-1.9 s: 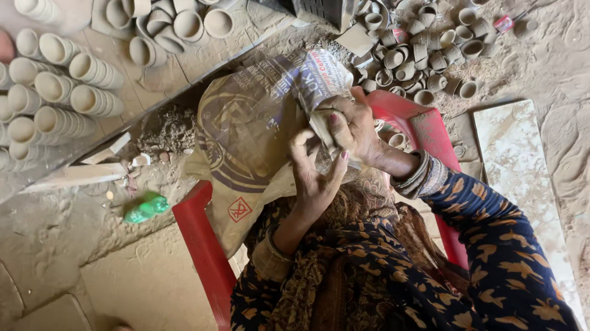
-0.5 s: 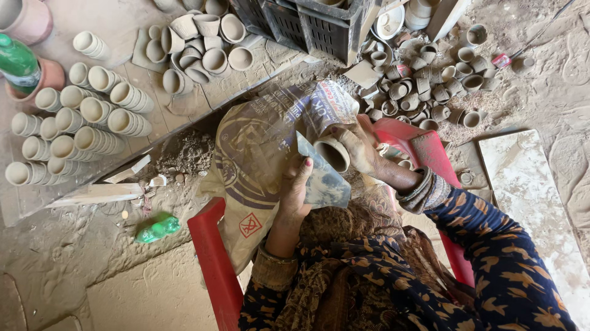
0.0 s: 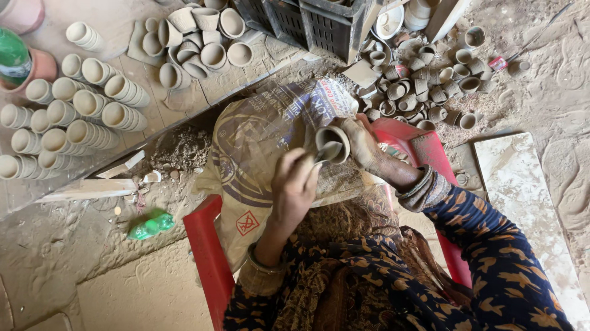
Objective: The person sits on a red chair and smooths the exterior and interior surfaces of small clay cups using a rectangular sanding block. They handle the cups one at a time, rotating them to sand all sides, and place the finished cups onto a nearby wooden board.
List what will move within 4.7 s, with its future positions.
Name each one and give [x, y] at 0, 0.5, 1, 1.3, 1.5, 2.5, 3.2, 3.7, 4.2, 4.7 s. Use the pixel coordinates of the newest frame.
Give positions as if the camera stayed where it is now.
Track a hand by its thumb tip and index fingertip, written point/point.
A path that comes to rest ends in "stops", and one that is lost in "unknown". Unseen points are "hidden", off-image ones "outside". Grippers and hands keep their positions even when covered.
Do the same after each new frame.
small clay cup: [334, 144] [332, 155] [334, 142] [335, 135] [335, 142] [332, 144] [334, 146] [336, 148] [352, 138] [348, 150]
blue-grey sandpaper piece: [319, 158] [320, 155] [326, 145] [324, 142] [325, 146] [306, 134] [301, 137] [298, 138] [346, 173] [327, 158]
left hand: [319, 164]/[314, 159] [317, 164]/[316, 150] [323, 156]/[323, 144] [325, 167]/[330, 147] [319, 170]/[328, 148] [309, 172]/[331, 149] [323, 171]/[332, 144] [326, 167]/[335, 151] [344, 167]/[349, 142] [360, 173]/[355, 153]
right hand: [340, 125]/[329, 128] [326, 142]/[322, 135] [338, 126]/[328, 127] [341, 116]/[327, 127] [335, 121]/[324, 128] [334, 125]/[328, 139] [337, 137]/[324, 131] [331, 135]/[325, 130] [364, 129]/[341, 127] [356, 137]/[340, 136]

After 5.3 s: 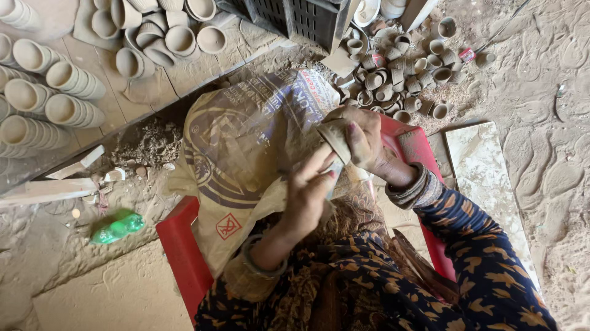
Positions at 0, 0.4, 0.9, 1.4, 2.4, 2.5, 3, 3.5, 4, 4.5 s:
small clay cup: [337, 139] [324, 141] [326, 153] [324, 137] [333, 143] [331, 144] [347, 139] [334, 136] [327, 149] [323, 169]
blue-grey sandpaper piece: [330, 175] [318, 182] [301, 156] [309, 141] hidden hidden [292, 149] [299, 150] [300, 130] [293, 122]
left hand: [329, 171]/[336, 146] [325, 168]/[329, 154] [324, 163]/[326, 150] [318, 154]/[325, 135] [331, 161]/[329, 139] [337, 155]/[341, 143] [286, 166]/[286, 143] [297, 171]/[295, 148] [304, 171]/[306, 145] [301, 159]/[286, 131]
right hand: [346, 125]/[328, 132] [320, 134]/[320, 123] [331, 130]/[324, 135] [328, 112]/[320, 120] [327, 122]/[321, 126] [326, 129]/[320, 122] [341, 111]/[331, 127] [341, 111]/[324, 116] [330, 122]/[314, 123] [308, 158]/[299, 151]

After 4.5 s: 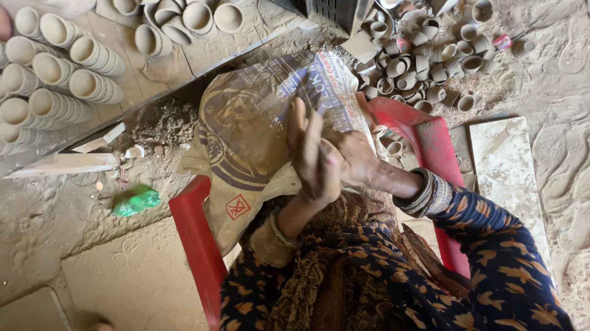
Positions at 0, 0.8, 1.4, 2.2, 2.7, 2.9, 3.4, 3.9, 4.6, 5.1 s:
small clay cup: [334, 154] [331, 165] [325, 126] [331, 127] [340, 123] [342, 119] [340, 132] [329, 123] [352, 138] [355, 130]
blue-grey sandpaper piece: [306, 103] [326, 124] [281, 143] [315, 156] [319, 139] [306, 118] [323, 149] [317, 161] [339, 156] [337, 151]
left hand: [312, 143]/[298, 113] [312, 108]/[326, 91] [258, 119]/[277, 94] [305, 132]/[319, 133] [311, 145]/[312, 127] [322, 153]/[319, 131] [318, 146]/[332, 150] [313, 139]/[325, 130] [343, 158]/[347, 153] [341, 145]/[345, 143]
right hand: [319, 143]/[309, 135] [340, 159]/[320, 149] [350, 118]/[325, 105] [324, 139]/[324, 106] [352, 100]/[333, 101] [361, 91]/[335, 102] [351, 121]/[337, 107] [332, 117]/[329, 104] [366, 122]/[342, 124] [350, 129]/[345, 111]

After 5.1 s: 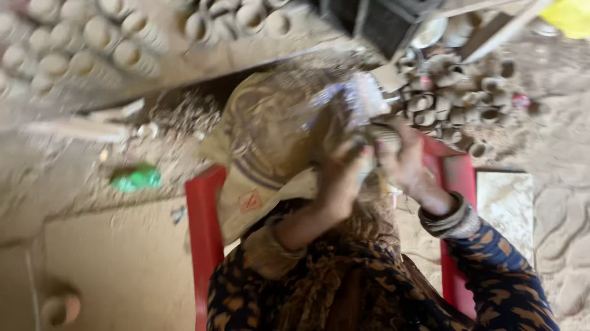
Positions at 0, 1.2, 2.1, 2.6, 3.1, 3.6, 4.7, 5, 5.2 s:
small clay cup: [384, 144] [391, 149] [372, 142] [376, 157] [378, 148] [376, 145] [407, 108] [399, 110] [350, 133]
blue-grey sandpaper piece: [363, 161] [383, 167] [345, 147] [327, 137] [344, 162] [326, 120] [293, 140] [311, 139] [342, 153]
left hand: [369, 156]/[372, 155] [380, 164]/[385, 159] [372, 165]/[377, 153] [364, 162]/[372, 154] [384, 168]/[381, 153] [365, 153]/[373, 144] [288, 133]/[288, 106] [303, 136]/[309, 109] [314, 134]/[321, 110]
right hand: [381, 142]/[377, 126] [393, 143]/[385, 127] [383, 130]/[370, 122] [382, 138]/[370, 134] [388, 120]/[379, 121] [380, 132]/[371, 134] [392, 132]/[403, 101] [367, 137]/[385, 113] [350, 154]/[353, 136]

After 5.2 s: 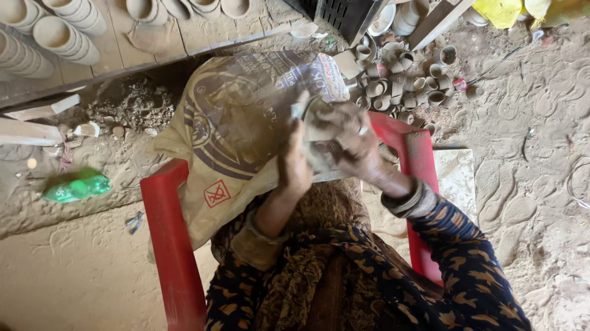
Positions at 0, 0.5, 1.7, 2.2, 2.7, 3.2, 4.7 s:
small clay cup: [322, 121] [366, 117] [360, 131] [361, 136] [352, 100] [342, 111] [335, 130]
blue-grey sandpaper piece: [313, 143] [280, 139] [323, 121] [301, 104] [289, 126] [293, 129] [310, 103]
left hand: [285, 123]/[290, 99] [262, 129]/[263, 102] [367, 140]/[376, 115] [296, 114]/[299, 89] [280, 121]/[288, 109] [280, 129]/[291, 117] [327, 127]/[323, 108]
right hand: [323, 142]/[326, 124] [382, 98]/[354, 102] [358, 110]/[338, 110] [368, 135]/[355, 106] [382, 87]/[346, 85] [373, 95]/[351, 95] [336, 143]/[331, 130]

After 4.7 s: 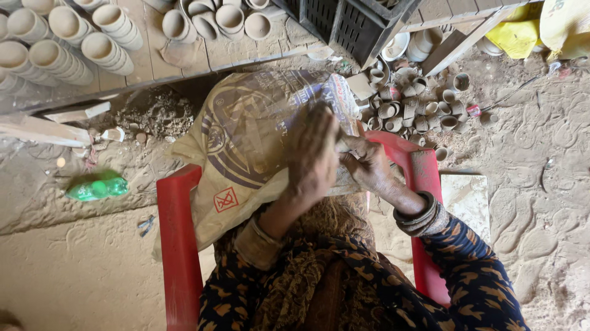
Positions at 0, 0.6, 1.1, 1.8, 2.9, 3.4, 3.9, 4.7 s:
small clay cup: [342, 143] [332, 135] [342, 130] [319, 149] [332, 165] [334, 165] [328, 153] [314, 156]
blue-grey sandpaper piece: [318, 115] [308, 149] [317, 142] [322, 128] [337, 152] [327, 148] [323, 157] [309, 135]
left hand: [334, 138]/[330, 119] [290, 132]/[313, 121] [316, 152]/[318, 124] [304, 129]/[327, 130] [323, 144]/[332, 130] [328, 141]/[348, 152] [303, 139]/[321, 136] [289, 137]/[313, 140]
right hand: [343, 155]/[338, 143] [341, 155]/[338, 142] [347, 150]/[346, 135] [327, 173]/[321, 163] [340, 190]/[335, 176] [341, 182]/[338, 172] [332, 183]/[322, 163] [334, 178]/[319, 168]

